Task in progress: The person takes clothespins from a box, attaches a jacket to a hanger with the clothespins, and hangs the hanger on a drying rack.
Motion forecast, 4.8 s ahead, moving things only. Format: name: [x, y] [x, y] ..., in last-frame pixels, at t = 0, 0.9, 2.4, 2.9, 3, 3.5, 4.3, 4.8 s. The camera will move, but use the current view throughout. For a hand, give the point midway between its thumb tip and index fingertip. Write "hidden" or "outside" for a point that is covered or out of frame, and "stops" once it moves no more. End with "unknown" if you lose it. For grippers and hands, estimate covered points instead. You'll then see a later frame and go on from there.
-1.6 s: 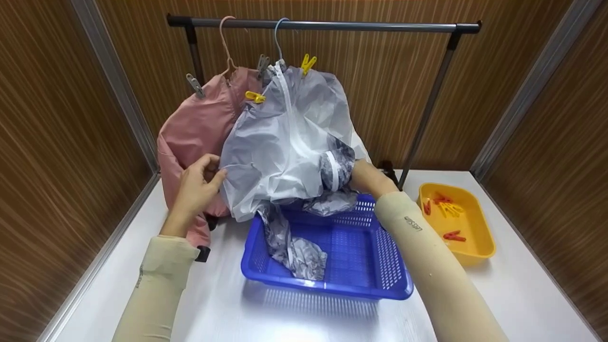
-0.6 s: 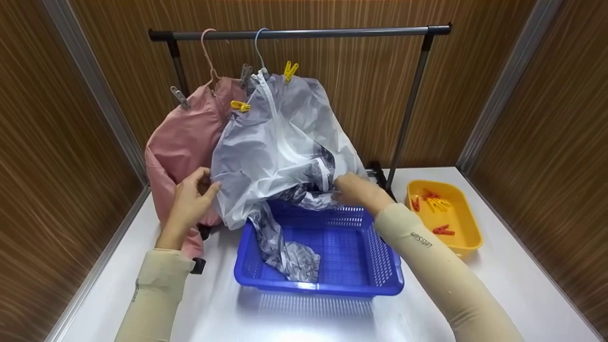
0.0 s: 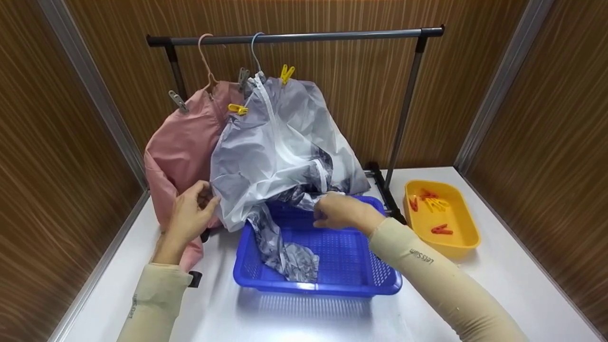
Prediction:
gray and white jacket: [281, 161] [280, 161] [280, 161] [282, 160] [281, 160] [279, 154] [279, 151] [278, 147]
left hand: [222, 194] [228, 208] [237, 211] [238, 209] [239, 209] [252, 211] [258, 221] [260, 215]
right hand: [322, 221] [316, 268] [319, 261] [309, 248] [308, 244] [304, 225] [303, 193] [307, 176]

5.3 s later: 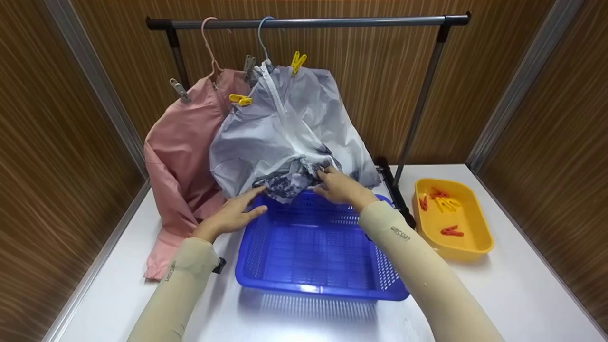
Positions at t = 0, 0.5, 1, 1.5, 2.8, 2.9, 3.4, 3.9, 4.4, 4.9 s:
blue plastic basket: [321, 248] [321, 248] [321, 248] [321, 248] [345, 244] [349, 244] [358, 243] stops
left hand: [270, 195] [272, 191] [270, 190] [263, 194] [257, 213] [258, 213] [279, 206] [298, 191] [288, 185] [261, 212]
right hand: [321, 177] [328, 184] [335, 189] [368, 217] [405, 216] [407, 216] [415, 214] [419, 215] stops

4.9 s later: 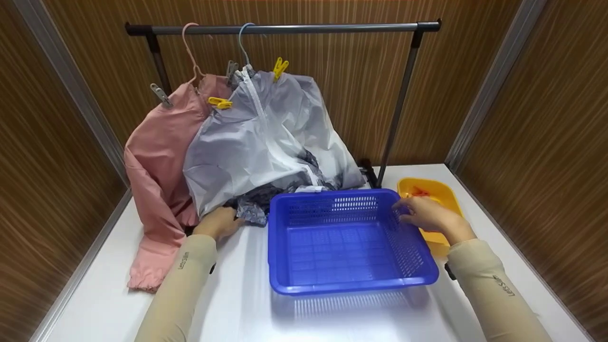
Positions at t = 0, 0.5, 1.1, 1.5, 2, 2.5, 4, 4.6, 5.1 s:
left hand: [247, 216] [270, 193] [273, 208] [271, 211] [281, 200] [275, 204] [302, 181] [289, 184] [275, 195]

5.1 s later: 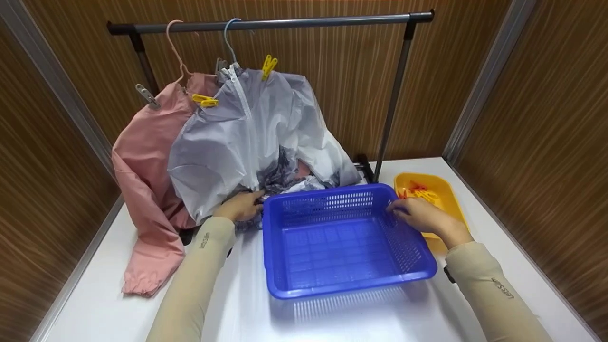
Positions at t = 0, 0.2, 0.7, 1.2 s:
left hand: [270, 195] [273, 197] [267, 209] [264, 210]

